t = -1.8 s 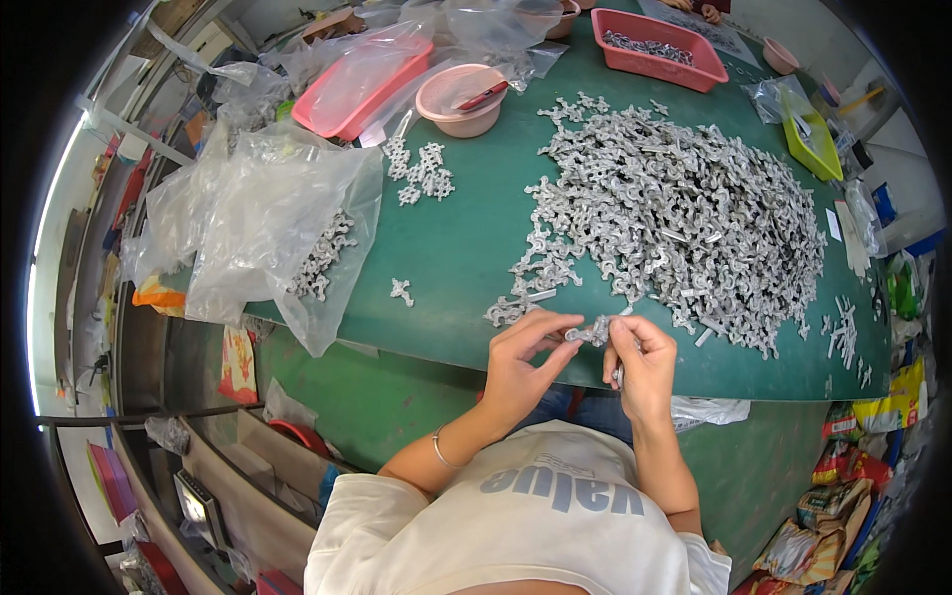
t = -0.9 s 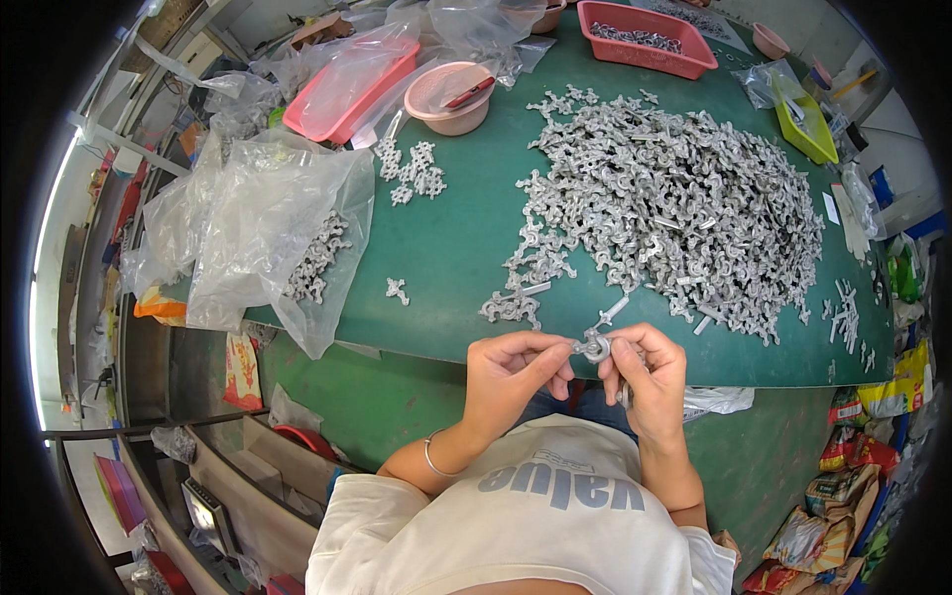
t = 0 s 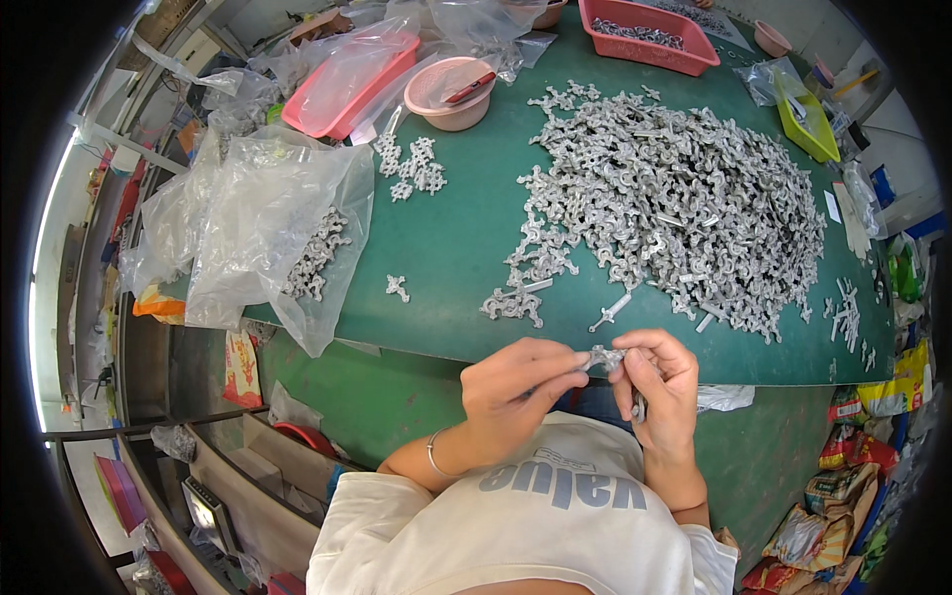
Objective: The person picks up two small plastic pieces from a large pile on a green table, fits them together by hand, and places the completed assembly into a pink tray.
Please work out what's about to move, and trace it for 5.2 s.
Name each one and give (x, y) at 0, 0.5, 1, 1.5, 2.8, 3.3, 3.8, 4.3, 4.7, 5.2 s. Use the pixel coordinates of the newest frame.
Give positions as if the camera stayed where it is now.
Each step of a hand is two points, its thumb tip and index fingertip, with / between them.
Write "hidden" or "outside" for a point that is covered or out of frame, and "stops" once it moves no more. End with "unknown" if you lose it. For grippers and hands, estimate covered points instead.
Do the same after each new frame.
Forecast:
grey cross-shaped piece: (602, 358) (610, 367) (611, 371) (617, 377) (618, 379) (623, 375) (653, 335) hidden hidden hidden
grey cross-shaped piece: hidden hidden hidden hidden hidden hidden hidden (558, 268) (605, 326) (614, 357)
bunch of grey cross-shaped pieces: (638, 405) (638, 409) (639, 416) (647, 418) (642, 412) (646, 408) (645, 365) (629, 359) (646, 365) (662, 392)
left hand: (575, 374)/(580, 355) (583, 390)/(583, 368) (584, 393)/(582, 372) (592, 410)/(600, 383) (594, 403)/(606, 377) (601, 408)/(608, 372) (538, 306)/(530, 285) (551, 271)/(545, 265) (577, 317)/(582, 311) (580, 345)/(592, 340)
right hand: (631, 354)/(617, 346) (635, 363)/(618, 347) (634, 369)/(622, 350) (644, 369)/(629, 351) (642, 367)/(620, 353) (655, 356)/(622, 352) (671, 310)/(654, 320) (624, 319)/(611, 304) (630, 338)/(627, 317) (641, 374)/(642, 353)

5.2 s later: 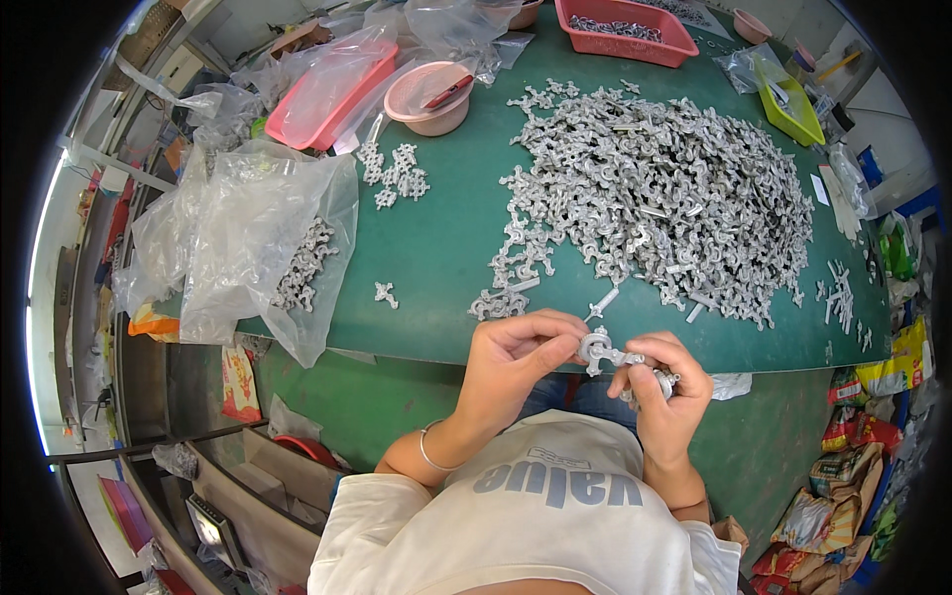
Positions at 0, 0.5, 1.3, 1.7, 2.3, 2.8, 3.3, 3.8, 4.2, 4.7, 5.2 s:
grey cross-shaped piece: (601, 351) (585, 330) hidden hidden hidden hidden hidden hidden hidden hidden hidden
grey cross-shaped piece: hidden hidden (567, 264) (575, 315) (585, 343) (588, 360) (592, 368) (599, 381) (606, 388) (619, 390) (638, 396)
bunch of grey cross-shaped pieces: (652, 384) (635, 365) (620, 360) (614, 358) (637, 376) (643, 387) (651, 393) (658, 408) (659, 420) (663, 427) (678, 440)
left hand: (566, 341)/(578, 335) (549, 332)/(556, 317) (487, 292)/(483, 266) (552, 324)/(554, 286) (560, 347)/(569, 323) (561, 363)/(572, 339) (562, 369)/(574, 349) (567, 374)/(581, 357) (576, 376)/(590, 365) (594, 374)/(614, 365) (615, 381)/(636, 371)
right hand: (629, 367)/(629, 346) (613, 345)/(609, 328) (586, 272)/(589, 265) (596, 323)/(583, 321) (614, 357)/(605, 354) (618, 375)/(612, 363) (617, 383)/(619, 363) (613, 408)/(627, 391) (609, 427)/(628, 408) (612, 436)/(635, 416) (625, 443)/(645, 425)

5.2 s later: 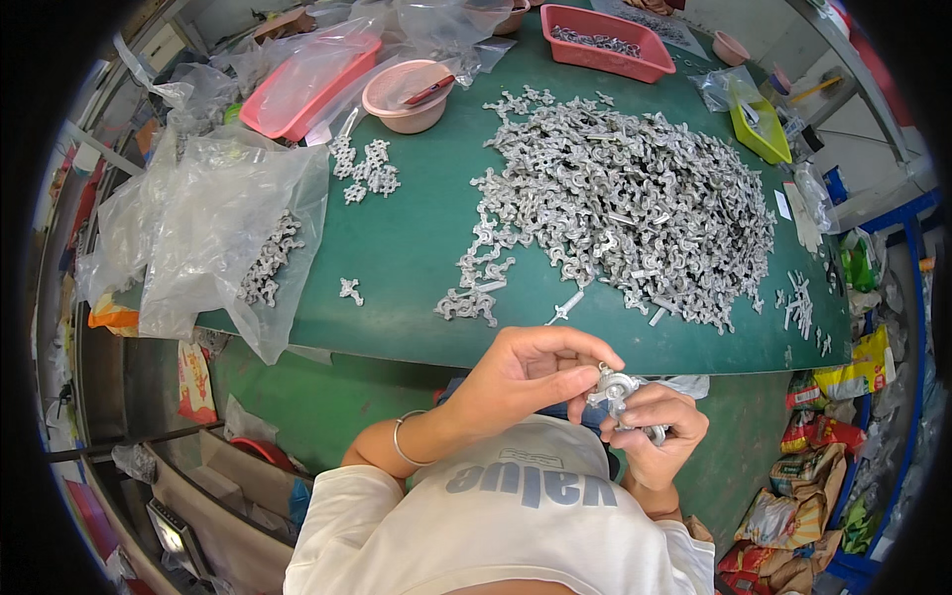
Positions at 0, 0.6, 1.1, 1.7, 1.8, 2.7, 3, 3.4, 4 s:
grey cross-shaped piece: (614, 390) (616, 393) (623, 377) (612, 367) (612, 367) (607, 372) (607, 370) (607, 367) (604, 377)
bunch of grey cross-shaped pieces: (653, 431) (656, 436) (640, 420) (638, 414) (638, 414) (623, 424) (627, 421) (628, 416) (616, 410)
left hand: (593, 374)/(612, 365) (596, 375)/(617, 367) (586, 369)/(588, 364) (588, 352)/(583, 363) (587, 351)/(584, 363) (576, 341)/(577, 351) (576, 345)/(597, 352) (577, 346)/(599, 351) (584, 391)/(604, 354)
right hand: (601, 436)/(621, 418) (606, 436)/(625, 417) (673, 375)/(642, 379) (653, 353)/(633, 366) (651, 353)/(631, 364) (657, 391)/(617, 382) (656, 389)/(620, 366) (647, 369)/(624, 365) (624, 368)/(608, 365)

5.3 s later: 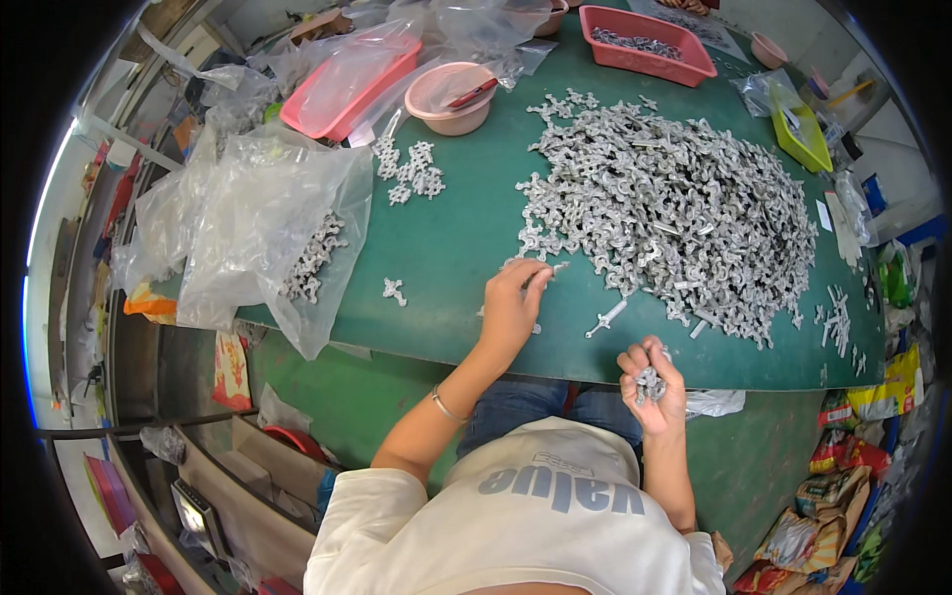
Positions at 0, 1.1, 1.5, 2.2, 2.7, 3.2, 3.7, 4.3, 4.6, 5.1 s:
grey cross-shaped piece: (553, 269) (628, 372) (622, 382) (627, 386) (637, 394) (640, 400) (653, 406) (671, 412) (672, 409) (666, 406)
bunch of grey cross-shaped pieces: (650, 384) (665, 410) (674, 422) (677, 424) (679, 445) (678, 451) (679, 463) (687, 471) (691, 468) (689, 463)
left hand: (552, 280)/(551, 268) (610, 382)/(625, 356) (608, 395)/(622, 359) (609, 397)/(623, 363) (612, 396)/(625, 353) (615, 400)/(629, 361) (631, 403)/(648, 366) (657, 413)/(679, 377) (661, 413)/(679, 379) unknown
right hand: (659, 345)/(645, 339) (657, 379)/(646, 376) (639, 402)/(648, 380) (639, 408)/(653, 381) (633, 428)/(656, 411) (631, 437)/(656, 421) (627, 448)/(662, 436) (634, 455)/(671, 445) (642, 454)/(679, 440) (644, 447)/(678, 434)

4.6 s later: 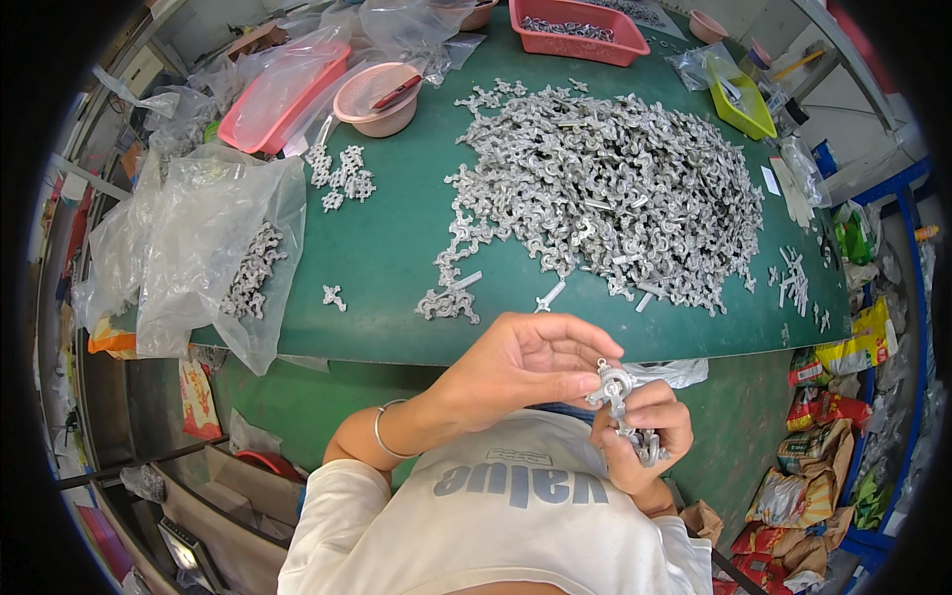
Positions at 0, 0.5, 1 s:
grey cross-shaped piece: (614, 385) (609, 383) (590, 347)
bunch of grey cross-shaped pieces: (646, 445) (643, 440) (635, 403)
right hand: (592, 435)/(628, 417) (593, 428)/(626, 411) (597, 386)/(616, 353)

